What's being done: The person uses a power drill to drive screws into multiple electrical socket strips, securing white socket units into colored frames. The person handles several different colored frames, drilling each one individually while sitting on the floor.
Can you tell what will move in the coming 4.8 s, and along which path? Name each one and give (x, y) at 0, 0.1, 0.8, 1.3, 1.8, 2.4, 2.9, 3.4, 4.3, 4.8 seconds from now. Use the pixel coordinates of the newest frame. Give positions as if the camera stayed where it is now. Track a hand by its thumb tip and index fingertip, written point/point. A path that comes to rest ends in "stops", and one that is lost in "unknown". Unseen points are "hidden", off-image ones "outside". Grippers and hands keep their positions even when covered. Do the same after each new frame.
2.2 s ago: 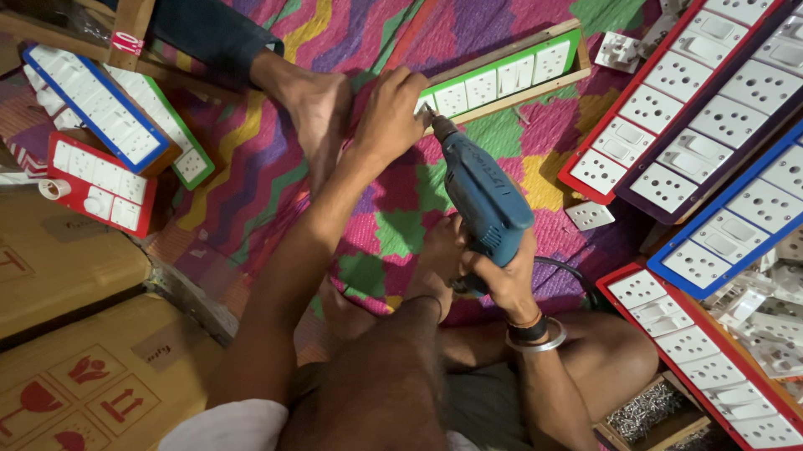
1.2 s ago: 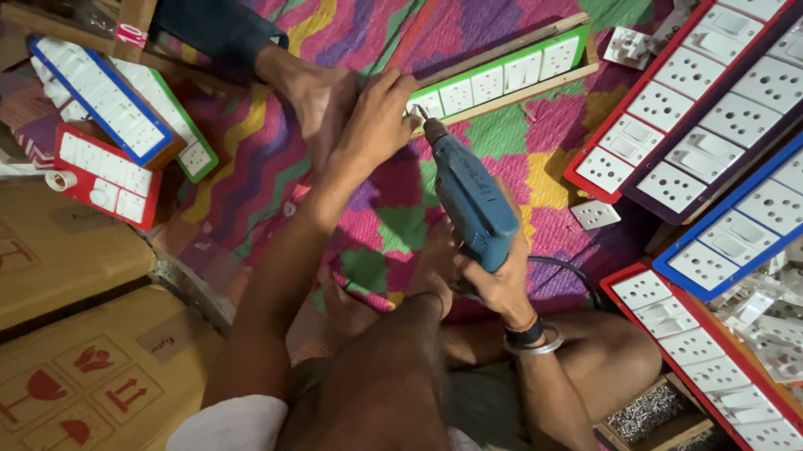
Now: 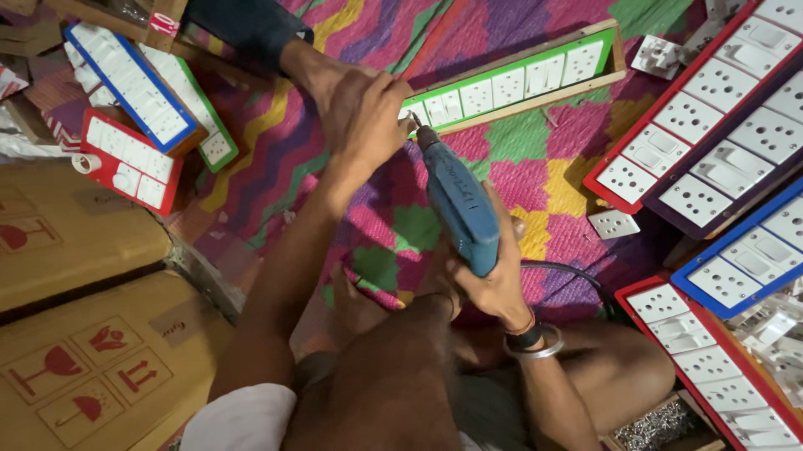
blue power drill: (460, 208) (461, 208) (459, 207) (443, 209) (636, 215) (607, 222) (615, 215) (609, 137) (578, 145) (591, 136)
green-framed socket panel: (497, 90) (497, 90) (493, 89) (500, 89) (499, 88) (531, 97) (540, 94) (456, 58) outside hidden
long wooden back box: (522, 105) (522, 105) (522, 105) (522, 105) (522, 105) (573, 114) (562, 114) (467, 45) outside hidden
left hand: (411, 122)/(408, 98) (403, 119)/(404, 100) (406, 121)/(402, 98) (399, 111)/(403, 101) (414, 118)/(421, 107) (478, 152)/(473, 82) (470, 152)/(475, 86) (460, 127)/(472, 118) (550, 118)/(540, 63) (492, 46)/(470, 7)
right hand: (454, 267)/(489, 189) (453, 266)/(487, 188) (452, 263)/(484, 188) (440, 267)/(468, 193) (619, 275)/(618, 224) (603, 274)/(597, 226) (606, 268)/(602, 223) (606, 165)/(588, 141) (651, 123)/(684, 94) unknown

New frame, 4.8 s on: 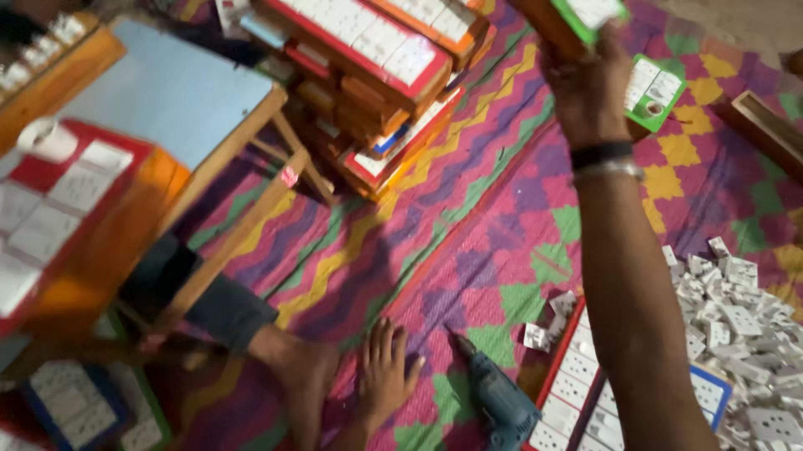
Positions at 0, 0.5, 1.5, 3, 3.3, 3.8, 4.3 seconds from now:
blue power drill: (502, 401) (502, 401) (502, 401) (502, 401) (505, 445) outside outside
blue-framed socket panel: (706, 401) (706, 401) outside outside outside (441, 393) (442, 395)
left hand: (420, 357)/(400, 327) (431, 369)/(412, 338) (450, 414)/(438, 387) outside/(419, 419) outside/(408, 425) (447, 428)/(445, 372) (453, 414)/(448, 377)
right hand: (617, 18)/(579, 13) (494, 23)/(484, 33) outside outside outside outside outside

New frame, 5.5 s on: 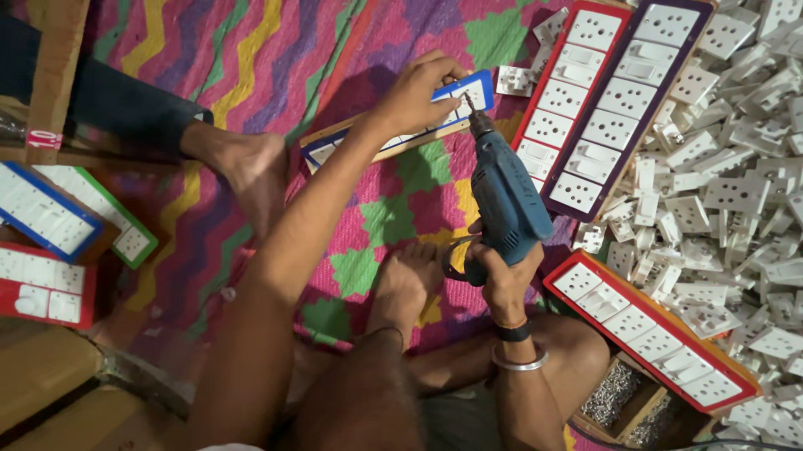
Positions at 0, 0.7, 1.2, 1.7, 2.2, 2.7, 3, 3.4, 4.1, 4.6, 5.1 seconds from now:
blue power drill: (507, 198) (512, 191) (506, 207) (460, 207) (461, 194) (442, 198) (436, 193) (439, 194) (421, 208) (418, 206) (419, 213)
left hand: (456, 99)/(462, 76) (453, 106)/(457, 86) (442, 110)/(452, 80) (440, 112)/(440, 89) (435, 111)/(431, 88) (423, 117)/(427, 85) (425, 117)/(425, 93) (424, 117)/(426, 95) (401, 126)/(400, 104) stops
right hand: (481, 246)/(483, 221) (488, 243)/(487, 219) (487, 240)/(490, 215) (468, 244)/(463, 232) (469, 241)/(466, 225) (454, 247)/(457, 230) (453, 246)/(451, 232) (448, 239)/(449, 233) (430, 258)/(439, 239) (430, 258)/(438, 239) (425, 250)/(433, 237)

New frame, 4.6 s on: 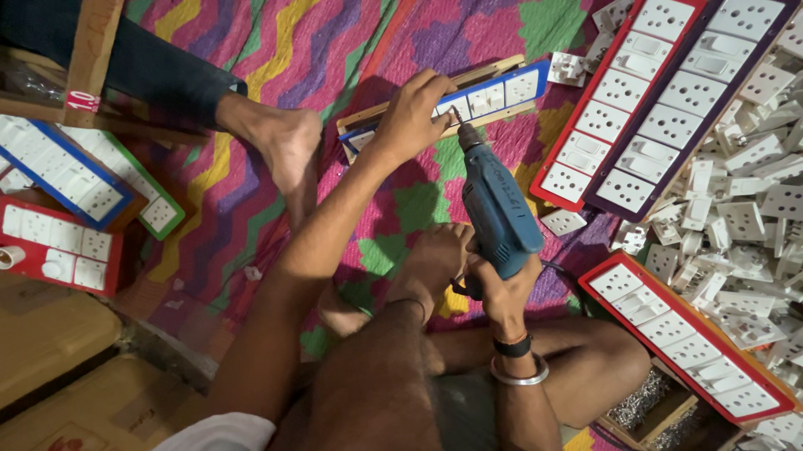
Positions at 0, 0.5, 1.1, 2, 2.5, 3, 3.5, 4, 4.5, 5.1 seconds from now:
blue power drill: (498, 210) (492, 209) (470, 215) (428, 215) (426, 212) (411, 222) (410, 216) (403, 217) (382, 223) (415, 223)
blue-framed socket panel: (447, 109) (445, 109) (457, 104) (455, 95) (453, 97) (453, 94) (450, 96) (445, 97) (444, 94) (437, 101)
left hand: (451, 115)/(450, 91) (448, 115)/(451, 91) (427, 120)/(427, 97) (396, 121)/(397, 98) (397, 126)/(396, 100) (383, 123)/(382, 99) (381, 126)/(379, 104) (365, 136)/(373, 102) (351, 130)/(349, 110) (360, 137)/(362, 108)
right hand: (475, 256)/(485, 237) (470, 247)/(479, 234) (452, 261)/(487, 220) (429, 273)/(457, 206) (428, 264)/(453, 200) (415, 270)/(440, 208) (418, 268)/(438, 204) (406, 270)/(431, 203) (391, 284)/(408, 210) (423, 280)/(442, 211)

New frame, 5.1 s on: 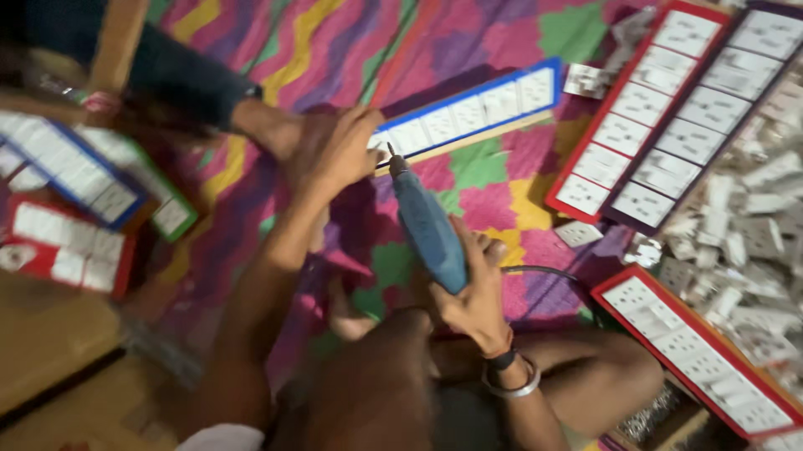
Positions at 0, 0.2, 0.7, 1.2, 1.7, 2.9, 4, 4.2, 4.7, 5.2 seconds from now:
blue power drill: (429, 231) (531, 233) (660, 247) (619, 246) (592, 230) (570, 229) (550, 228) (545, 228) (517, 233) (511, 229)
blue-framed socket panel: (454, 116) (458, 119) (458, 75) (453, 139) stops
left hand: (379, 148)/(382, 121) (469, 110)/(474, 55) (470, 33)/outside (383, 164)/(376, 139) (518, 127)/(522, 102) (494, 133)/(500, 109) (475, 140)/(480, 117) (474, 137)/(482, 114) (461, 141)/(461, 122) (455, 142)/(457, 123)
right hand: (436, 286)/(456, 219) (508, 276)/(524, 243) (635, 291)/(623, 253) (595, 285)/(592, 248) (571, 267)/(569, 237) (548, 268)/(541, 250) (528, 269)/(524, 255) (522, 260)/(521, 251) (497, 275)/(510, 250) (493, 265)/(509, 247)

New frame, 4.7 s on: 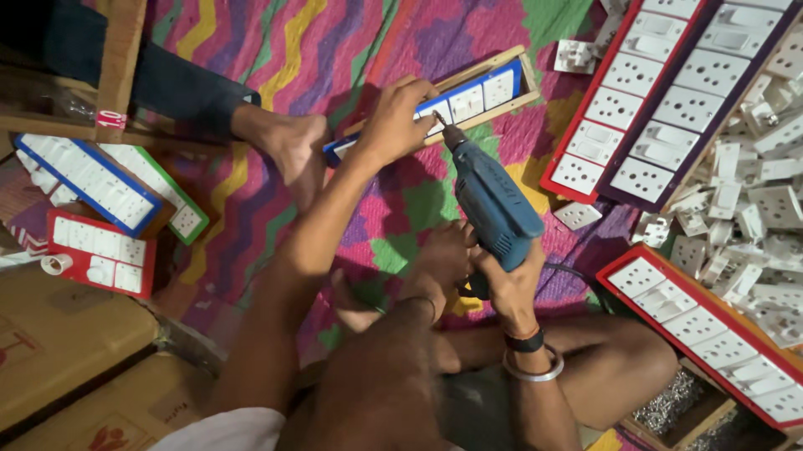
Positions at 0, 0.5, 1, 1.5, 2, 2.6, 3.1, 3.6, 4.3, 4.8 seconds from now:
blue power drill: (494, 204) (490, 200) (472, 212) (471, 214) (468, 220) (464, 211) (450, 216) (438, 227) (422, 234) (432, 228)
blue-framed socket panel: (424, 113) (422, 112) (433, 113) (431, 114) (439, 106) stops
left hand: (435, 115)/(434, 96) (430, 117)/(430, 97) (409, 127)/(411, 107) (406, 126)/(409, 110) (396, 134)/(401, 114) (394, 136)/(399, 110) (386, 138)/(383, 117) (368, 152)/(370, 123) (359, 147)/(363, 128) (368, 148)/(365, 128)
right hand: (476, 248)/(489, 222) (474, 238)/(490, 219) (459, 258)/(476, 230) (458, 252)/(478, 226) (457, 267)/(476, 234) (451, 254)/(473, 221) (442, 264)/(467, 215) (435, 272)/(458, 214) (424, 280)/(442, 218) (430, 275)/(451, 214)

